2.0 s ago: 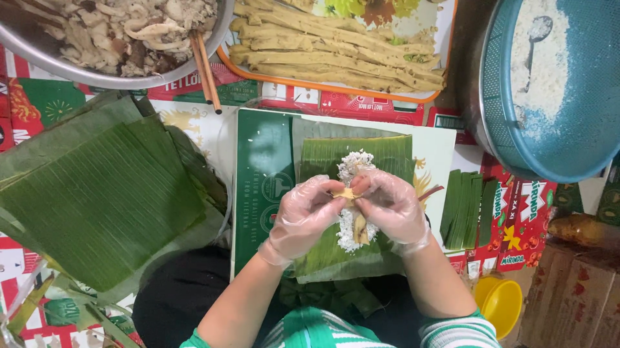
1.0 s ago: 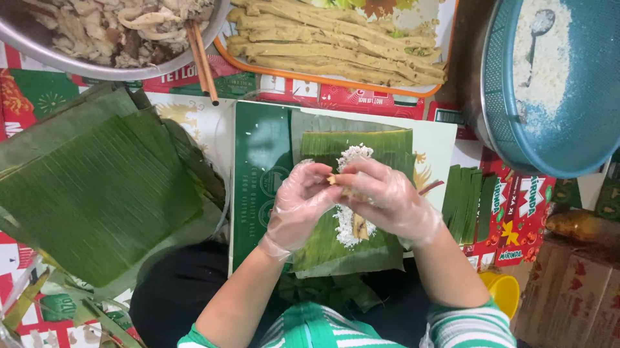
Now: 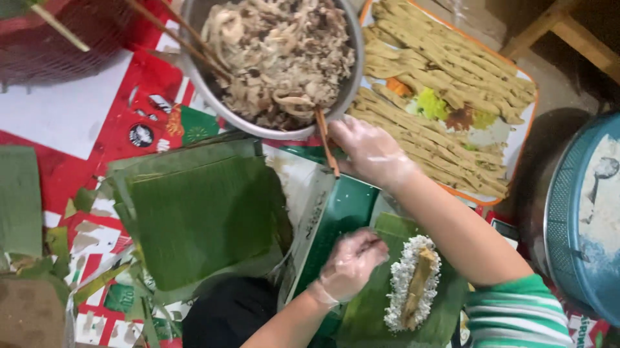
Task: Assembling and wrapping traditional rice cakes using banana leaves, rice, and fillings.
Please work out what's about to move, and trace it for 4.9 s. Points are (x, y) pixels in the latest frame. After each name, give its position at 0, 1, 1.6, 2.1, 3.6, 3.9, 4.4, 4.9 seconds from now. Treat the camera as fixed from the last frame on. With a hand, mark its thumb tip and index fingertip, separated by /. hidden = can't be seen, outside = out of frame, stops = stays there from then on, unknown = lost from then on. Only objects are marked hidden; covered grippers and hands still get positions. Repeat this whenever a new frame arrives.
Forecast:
pair of wooden chopsticks: (326, 141) (392, 105) (370, 110) (456, 125) (323, 124) (363, 100) (372, 91) (452, 134)
strip of pork with brown edge: hidden hidden hidden hidden hidden hidden (291, 86) (371, 99)
long pale strip of pork: (294, 102) (306, 96) (303, 100) (336, 83) (321, 86) hidden hidden hidden
left hand: (380, 251)/(383, 246) (396, 251)/(398, 246) (394, 250)/(392, 244) (387, 243)/(388, 242) (389, 242)/(385, 240) (389, 242)/(387, 240) (388, 242)/(386, 238) (381, 238)/(379, 238)
right hand: (336, 162)/(330, 129) (406, 93)/(401, 95) (363, 95)/(353, 102) (464, 93)/(449, 103) (305, 114)/(303, 122) (350, 84)/(349, 84) (394, 76)/(384, 83) (478, 124)/(477, 119)

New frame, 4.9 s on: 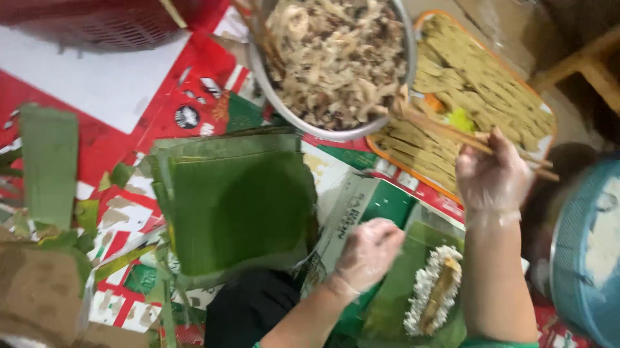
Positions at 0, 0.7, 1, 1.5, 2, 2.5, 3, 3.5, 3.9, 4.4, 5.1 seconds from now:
pair of wooden chopsticks: (477, 143) outside (458, 327) (470, 325) outside outside (481, 227) (392, 118) (368, 97) (402, 96) (396, 83)
strip of pork with brown edge: (399, 102) (415, 319) (405, 290) (423, 288) (445, 302) (445, 302) (445, 302) hidden hidden hidden hidden
left hand: (400, 236)/(398, 236) (425, 293)/(442, 293) (422, 309)/(424, 311) (407, 314)/(421, 304) (419, 299)/(418, 294) (414, 293)/(414, 285) (416, 268)/(415, 266) (392, 258)/(390, 251) (390, 253)/(388, 248) stops
right hand: (498, 136)/(498, 132) outside (478, 326)/(467, 325) (496, 324)/(476, 315) outside outside (465, 214)/(464, 207) (378, 103)/(375, 115) (362, 76)/(349, 83) (412, 74)/(400, 85) (414, 74)/(405, 76)

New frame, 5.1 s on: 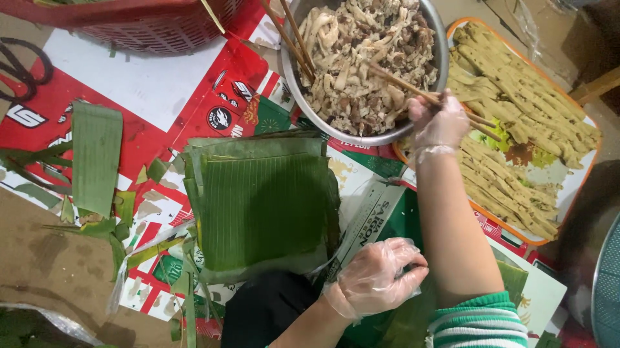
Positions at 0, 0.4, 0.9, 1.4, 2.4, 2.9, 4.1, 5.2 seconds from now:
pair of wooden chopsticks: (434, 101) (363, 139) (359, 144) (373, 143) (423, 123) (390, 96) (396, 125) (454, 118)
left hand: (421, 273)/(421, 267) (421, 272)/(420, 267) (419, 272)/(420, 264) (417, 271)/(419, 264) (419, 267)/(418, 262) (414, 264)/(416, 255) (411, 261)/(413, 253) (410, 261)/(409, 250)
right hand: (454, 92)/(444, 94) (354, 140)/(349, 132) (346, 135)/(344, 134) (359, 129)/(358, 135) (422, 104)/(412, 111) (387, 77)/(376, 87) (377, 117)/(378, 128) (449, 100)/(442, 105)

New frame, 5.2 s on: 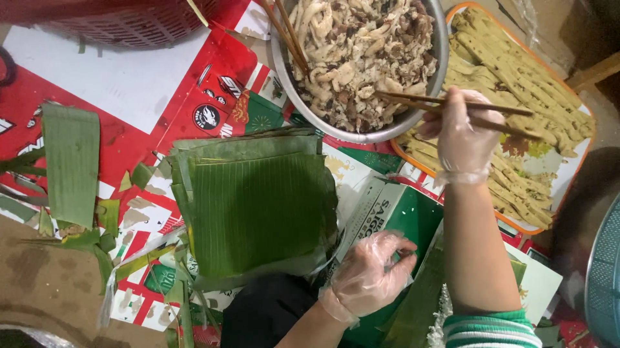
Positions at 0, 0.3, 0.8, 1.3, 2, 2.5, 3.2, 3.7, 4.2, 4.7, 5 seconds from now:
pair of wooden chopsticks: (457, 110) (457, 112) (481, 103) (456, 118) (548, 345) outside outside outside outside outside outside
small pale chunk of pork: hidden hidden hidden (359, 100) (438, 277) outside outside outside (490, 341) outside outside
left hand: (411, 261)/(410, 251) (410, 263)/(411, 254) (407, 258)/(409, 249) (388, 236)/(391, 233) (440, 295)/(436, 290) (461, 341)/(461, 339) (469, 336)/(468, 333) (476, 341)/(472, 335) (464, 286)/(456, 274) (466, 275)/(454, 266) (454, 272)/(444, 262)
right hand: (453, 91)/(445, 96) (448, 89)/(439, 97) (494, 84)/(483, 89) (466, 103)/(457, 106) (586, 344)/(551, 330) outside outside outside outside outside outside

